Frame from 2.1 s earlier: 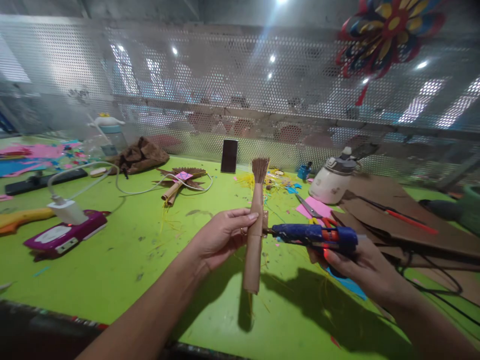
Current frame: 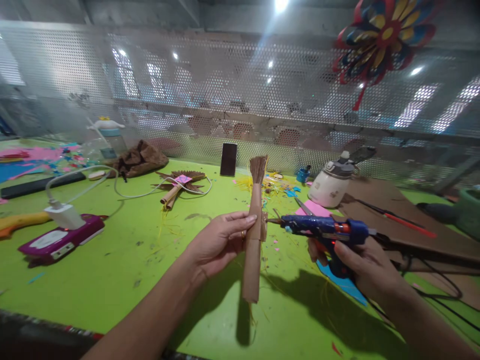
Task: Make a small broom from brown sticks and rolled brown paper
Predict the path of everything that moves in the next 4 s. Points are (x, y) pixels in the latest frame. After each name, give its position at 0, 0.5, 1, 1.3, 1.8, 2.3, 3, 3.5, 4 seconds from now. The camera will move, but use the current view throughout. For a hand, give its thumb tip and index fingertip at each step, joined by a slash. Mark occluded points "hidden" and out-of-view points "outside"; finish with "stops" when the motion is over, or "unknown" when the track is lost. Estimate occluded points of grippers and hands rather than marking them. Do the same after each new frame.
small broom with rolled brown paper handle: (254, 229) (253, 229) (252, 227) (248, 219) (236, 204) (239, 211) (247, 219) (255, 219) (237, 191)
blue hot glue gun: (326, 232) (324, 238) (318, 241) (325, 227) (290, 241) (304, 204) (309, 211) (321, 230) (321, 230)
left hand: (257, 222)/(262, 219) (258, 223)/(262, 218) (257, 222)/(261, 216) (253, 216)/(255, 212) (241, 207)/(242, 204) (243, 212)/(245, 209) (252, 220)/(252, 218) (260, 224)/(261, 218) (257, 219)/(255, 209)
right hand: (335, 247)/(321, 257) (335, 252)/(320, 261) (330, 255)/(319, 270) (330, 243)/(316, 250) (301, 250)/(288, 234) (308, 215)/(304, 204) (315, 219)/(313, 212) (264, 233)/(264, 232) (254, 227)/(263, 226)

